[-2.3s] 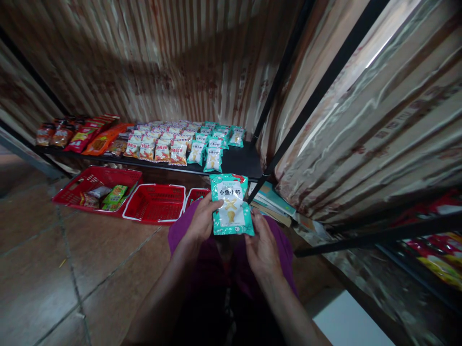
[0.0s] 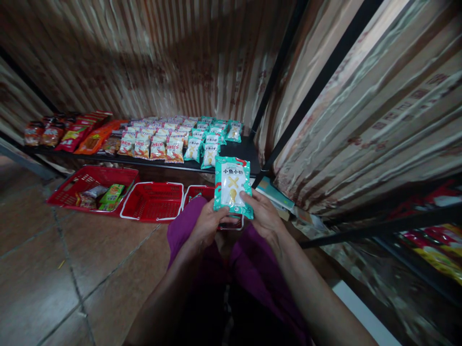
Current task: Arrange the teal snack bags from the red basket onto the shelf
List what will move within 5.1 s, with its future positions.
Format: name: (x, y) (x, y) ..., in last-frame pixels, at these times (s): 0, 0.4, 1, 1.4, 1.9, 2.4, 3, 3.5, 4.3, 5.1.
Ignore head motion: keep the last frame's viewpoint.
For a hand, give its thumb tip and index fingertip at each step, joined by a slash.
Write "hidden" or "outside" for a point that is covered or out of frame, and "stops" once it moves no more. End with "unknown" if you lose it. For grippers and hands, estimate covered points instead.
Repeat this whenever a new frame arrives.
teal snack bag: (233, 186) (234, 192) (232, 196) (234, 197) (237, 198) (237, 197) (238, 194) (231, 200) (229, 200) (234, 196)
left hand: (235, 207)/(232, 199) (224, 197)/(223, 195) (224, 197)/(223, 196) (226, 198)/(224, 196) (229, 201)/(227, 198) (229, 199)/(227, 198) (231, 191)/(215, 179) (225, 197)/(228, 195) (222, 196)/(228, 193) (231, 205)/(229, 194)
right hand: (239, 192)/(237, 189) (240, 198)/(238, 193) (239, 202)/(237, 195) (247, 197)/(242, 193) (251, 197)/(246, 196) (250, 195)/(247, 195) (249, 193)/(245, 191) (240, 212)/(231, 203) (243, 205)/(244, 200) (246, 199)/(247, 197)

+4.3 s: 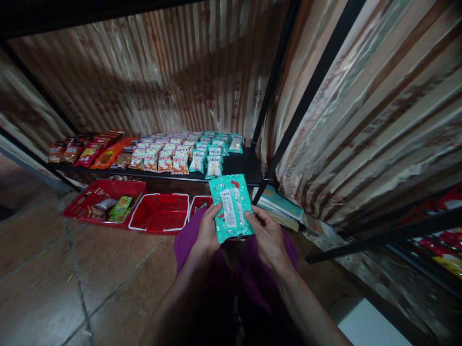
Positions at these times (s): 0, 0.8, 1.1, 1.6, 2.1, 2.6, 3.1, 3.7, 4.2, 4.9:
teal snack bag: (232, 207) (236, 203) (234, 203) (233, 201) (239, 193) (246, 192) (246, 161) (242, 148) (241, 146) (239, 146)
left hand: (224, 202)/(230, 200) (234, 211)/(232, 201) (234, 210)/(232, 201) (236, 208)/(232, 198) (241, 208)/(240, 195) (238, 200)/(233, 191) (240, 169)/(238, 163) (243, 161)/(240, 155) stops
right hand: (244, 210)/(245, 206) (247, 206)/(249, 204) (248, 207)/(252, 196) (245, 211)/(242, 198) (244, 206)/(238, 198) (255, 192)/(252, 192) (249, 166)/(255, 163) (245, 152)/(250, 149) (244, 151)/(248, 147) (242, 151)/(248, 145)

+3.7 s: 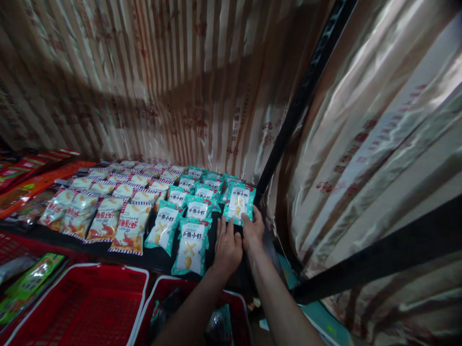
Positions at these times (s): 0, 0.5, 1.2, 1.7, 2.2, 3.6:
left hand: (240, 236)/(235, 219) (237, 233)/(234, 218) (234, 231)/(232, 217) (231, 231)/(229, 213) (229, 231)/(225, 210) (220, 232)/(222, 208)
right hand: (244, 213)/(251, 205) (242, 208)/(248, 200) (239, 208)/(248, 197) (232, 205)/(235, 193) (226, 206)/(228, 194) (219, 203)/(220, 190)

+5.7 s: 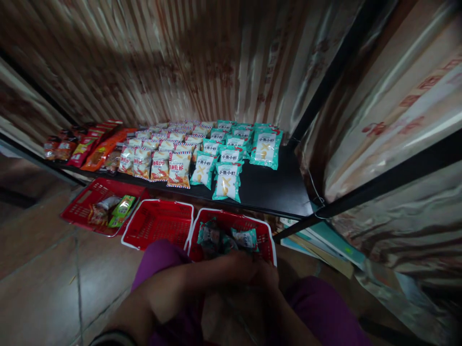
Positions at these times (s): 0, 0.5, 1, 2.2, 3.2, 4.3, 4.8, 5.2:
teal snack bag: (244, 238) (259, 250) (267, 283) (254, 301) (241, 317) (247, 319) (243, 318) (242, 313)
left hand: (254, 280)/(253, 271) (236, 255)/(238, 243) (227, 288)/(230, 264) (199, 337)/(207, 332) (185, 318)/(191, 323) (226, 342)/(222, 304) (217, 327)/(214, 302) (216, 330)/(211, 308)
right hand: (257, 266)/(252, 262) (270, 256)/(267, 245) (298, 327)/(277, 291) outside outside outside outside outside

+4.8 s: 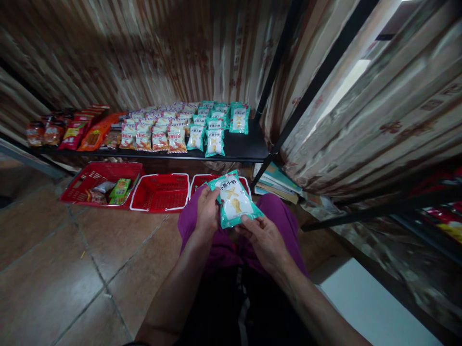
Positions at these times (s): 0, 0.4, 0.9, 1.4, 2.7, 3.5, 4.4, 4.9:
teal snack bag: (234, 201) (233, 198) (237, 197) (236, 199) (238, 211) (240, 200) (245, 206) (249, 214)
left hand: (223, 187)/(218, 188) (222, 188)/(217, 188) (224, 187)/(220, 187) (224, 187)/(220, 188) (218, 179)/(214, 184) (216, 176)/(218, 176) (233, 184)/(233, 184) (237, 190)/(239, 188)
right hand: (241, 215)/(241, 213) (247, 211)/(245, 211) (249, 211)/(254, 211) (248, 211)/(251, 210) (255, 219)/(256, 219) (258, 220)/(248, 219) (264, 181)/(259, 179) (257, 179)/(256, 182)

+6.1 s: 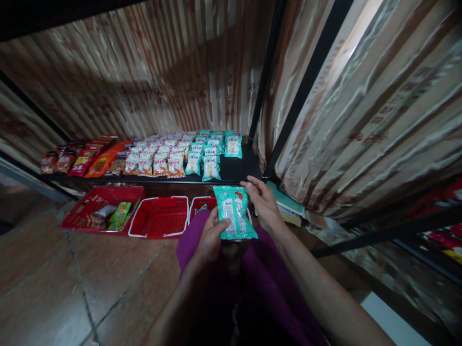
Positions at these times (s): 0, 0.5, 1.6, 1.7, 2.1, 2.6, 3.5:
teal snack bag: (235, 212) (232, 183) (235, 184) (234, 184) (236, 183) (234, 179) (235, 177)
left hand: (232, 219)/(226, 204) (234, 187)/(227, 181) (233, 183)/(233, 179) (233, 183)/(232, 178) (231, 181)/(232, 180) (234, 176)/(229, 178) (235, 186)/(231, 179)
right hand: (247, 182)/(245, 179) (250, 192)/(248, 193) (241, 167)/(239, 176) (241, 166)/(239, 177) (245, 165)/(239, 172) (247, 187)/(250, 188) (240, 192)/(239, 181)

